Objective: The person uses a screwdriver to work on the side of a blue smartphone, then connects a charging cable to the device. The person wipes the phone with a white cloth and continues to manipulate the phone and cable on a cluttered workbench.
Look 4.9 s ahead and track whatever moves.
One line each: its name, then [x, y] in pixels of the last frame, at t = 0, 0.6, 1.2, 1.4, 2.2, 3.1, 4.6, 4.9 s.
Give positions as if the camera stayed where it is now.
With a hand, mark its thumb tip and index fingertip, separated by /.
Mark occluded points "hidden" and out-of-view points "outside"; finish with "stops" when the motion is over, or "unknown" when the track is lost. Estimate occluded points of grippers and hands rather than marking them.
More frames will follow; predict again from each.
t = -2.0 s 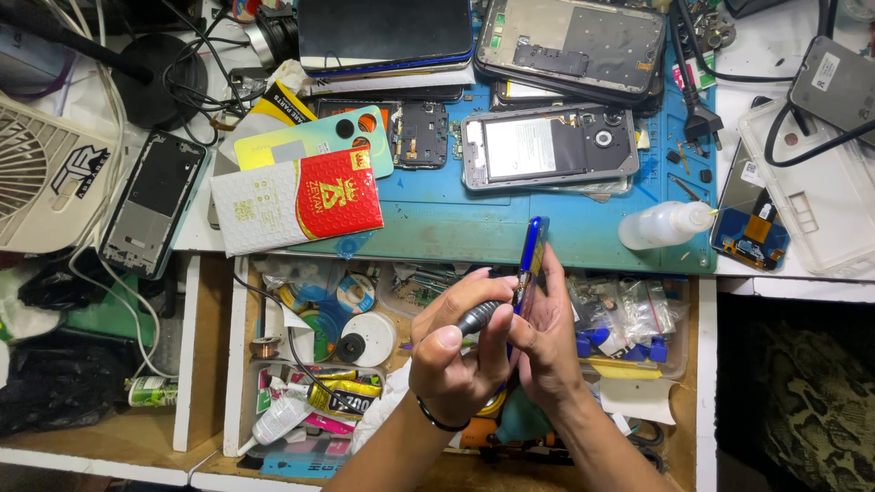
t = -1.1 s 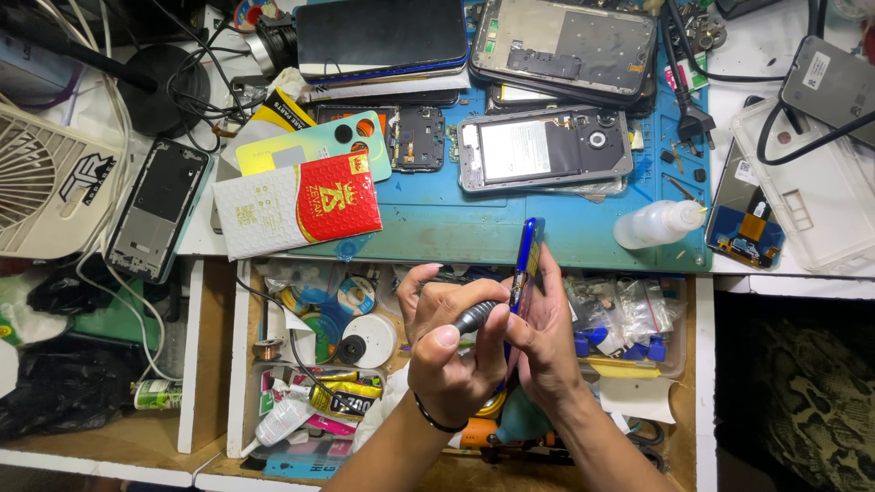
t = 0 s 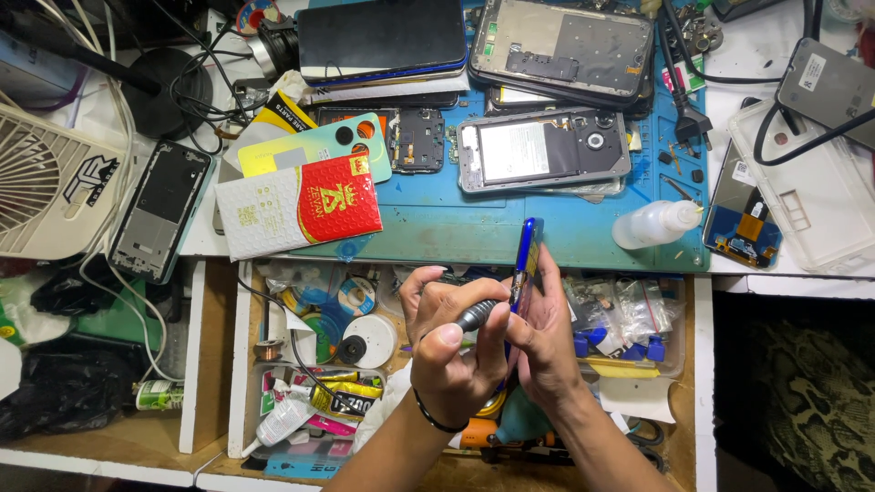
blue smartphone: [522, 282] [523, 282] [546, 302] [550, 315] [532, 279] stops
grey precision screwdriver: [474, 316] [476, 316] [423, 354] [369, 313] [458, 335] [465, 323] [471, 317] [472, 315]
left hand: [497, 313]/[468, 333] [495, 312]/[468, 333] [458, 354]/[341, 386] [399, 314]/[303, 304] [484, 334]/[422, 353] [488, 324]/[438, 348] [491, 321]/[454, 333] [494, 319]/[458, 332]
right hand: [504, 320]/[530, 237] [511, 320]/[527, 235] [546, 316]/[526, 244] [585, 331]/[504, 249] [513, 318]/[537, 242] [509, 312]/[542, 236] stops

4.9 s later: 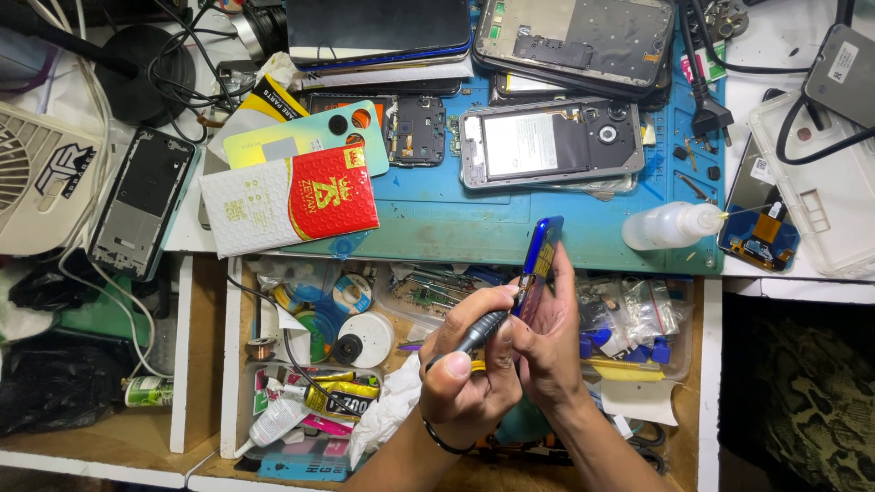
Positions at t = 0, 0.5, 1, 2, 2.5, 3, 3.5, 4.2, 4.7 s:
grey precision screwdriver: [479, 331] [479, 330] [480, 332] [486, 330] [482, 330] [487, 323] stops
left hand: [501, 333]/[464, 353] [501, 334]/[464, 351] [503, 333]/[466, 355] [511, 336]/[472, 350] [509, 333]/[454, 352] [509, 330]/[463, 339] [514, 332]/[469, 338] [510, 330]/[473, 340] [511, 328]/[475, 332]

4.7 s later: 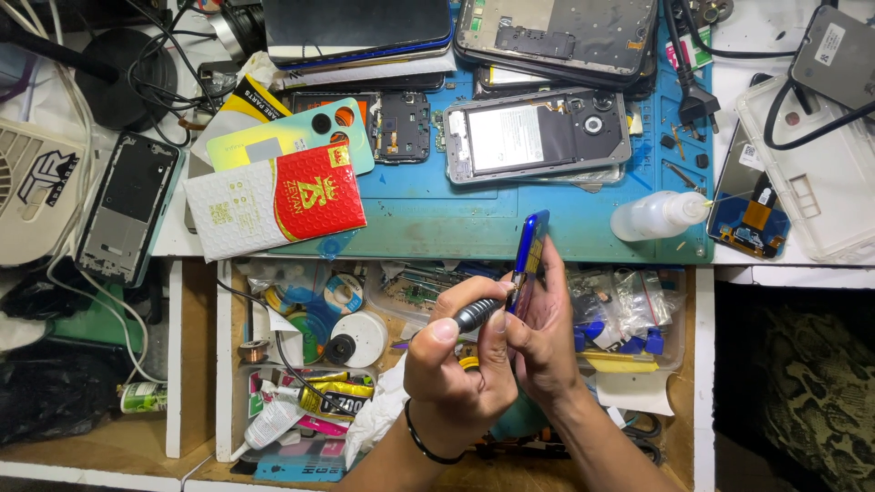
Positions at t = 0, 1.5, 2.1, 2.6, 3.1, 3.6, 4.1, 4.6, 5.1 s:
blue smartphone: [524, 273] [526, 272] [525, 272] [527, 271] [527, 253] [544, 320] [563, 350] [530, 325] [472, 326]
grey precision screwdriver: [473, 314] [467, 317] [471, 301] [475, 301] [447, 302] [446, 243] [425, 194] stops
black charging cable: [290, 370] [290, 370] [290, 370] [290, 370] [290, 370] [290, 370] [290, 370] [308, 397] [299, 433]
crumpled white cloth: [380, 411] [380, 411] [380, 411] [380, 411] [380, 411] [380, 411] [380, 411] [401, 471] outside
left hand: [495, 324]/[455, 329] [497, 320]/[438, 337] [493, 311]/[449, 307] [498, 311]/[457, 303] [497, 313]/[464, 302] [385, 249]/[431, 205] [455, 374]/[431, 379] [423, 425]/[415, 407] [438, 436]/[430, 419]
right hand: [504, 318]/[536, 229] [509, 314]/[536, 230] [504, 313]/[535, 229] [505, 318]/[539, 228] [503, 319]/[530, 232] [553, 351]/[512, 247] [611, 379]/[503, 272] [574, 329]/[490, 251] [514, 324]/[449, 266]

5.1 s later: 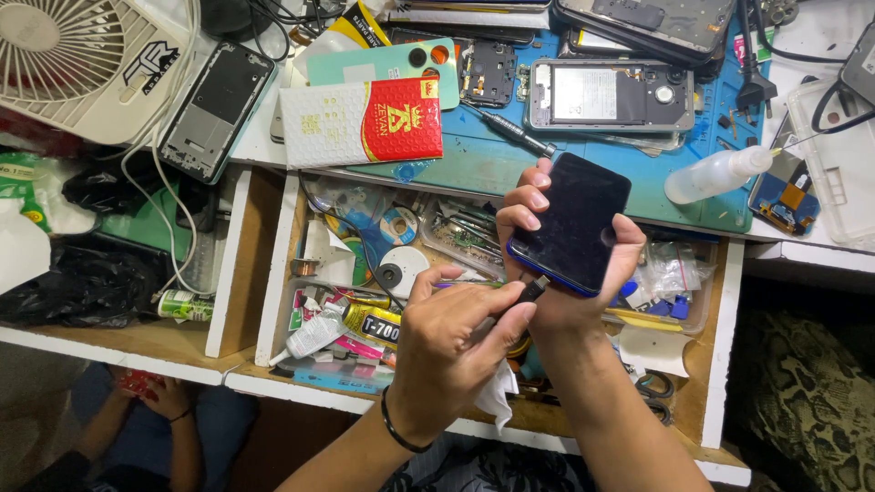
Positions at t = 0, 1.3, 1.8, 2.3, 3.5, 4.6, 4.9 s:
blue smartphone: [570, 224] [565, 224] [588, 219] [580, 218] [651, 212] [616, 217] [620, 213]
grey precision screwdriver: [510, 130] [510, 130] [510, 130] [510, 130] [510, 130] [532, 140] [544, 427]
black charging cable: [396, 303] [406, 306] [405, 305] [404, 304] [446, 314] [458, 319] [456, 307]
crumpled white cloth: [492, 392] [476, 404] [460, 399] [454, 398] [565, 429] [561, 401] [578, 404]
left hand: [532, 310]/[526, 295] [516, 304]/[517, 339] [514, 307]/[518, 335] [510, 304]/[515, 329] [585, 383]/[601, 382] [510, 150]/[509, 142] [556, 441]/[534, 413]
right hand: [613, 220]/[556, 171] [605, 225]/[547, 158] [622, 234]/[574, 144] [609, 237]/[559, 146] [668, 225]/[648, 153] [676, 220]/[590, 152] [662, 219]/[598, 151]

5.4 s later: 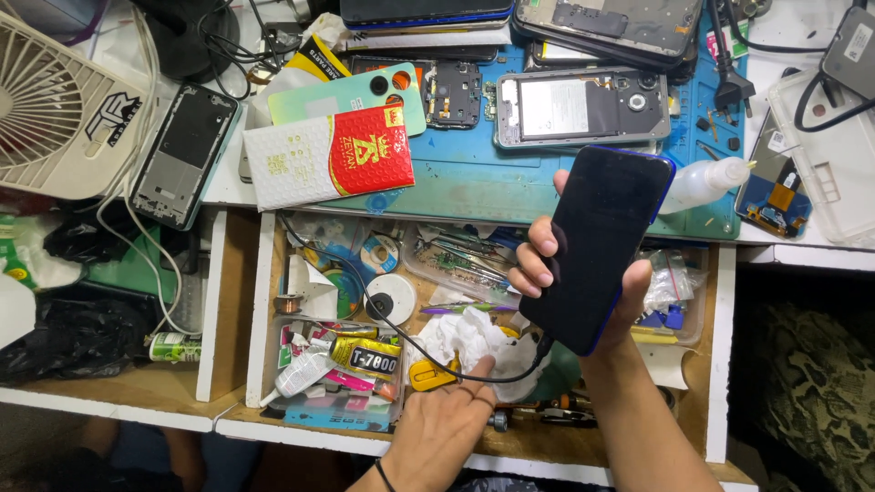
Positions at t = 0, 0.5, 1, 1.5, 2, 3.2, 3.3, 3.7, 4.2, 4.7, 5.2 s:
blue smartphone: [596, 249] [584, 256] [587, 258] [586, 262] [581, 265] [535, 245] [536, 244] [547, 221] [552, 213] stops
grey precision screwdriver: [492, 420] [452, 442] [451, 444] [453, 445] [454, 447] [407, 246] [475, 256] [518, 232] [534, 232] stops
black charging cable: [421, 350] [429, 356] [434, 356] [434, 352] [438, 351] [460, 378] [478, 365] [427, 279] stops
crumpled white cloth: [474, 350] [503, 367] stops
left hand: [474, 410]/[476, 403] [490, 413]/[444, 430] [487, 416]/[453, 424] [484, 414]/[456, 424] [483, 413]/[454, 428] [444, 251]/[351, 239] [498, 269]/[441, 267] [532, 247]/[510, 231] [543, 246]/[529, 234] stops
right hand: [644, 267]/[559, 177] [625, 269]/[536, 191] [632, 270]/[533, 196] [633, 272]/[528, 201] [639, 269]/[519, 214] [523, 254]/[562, 187] [526, 254]/[562, 189] [527, 249]/[564, 181] [535, 249]/[566, 181] stops

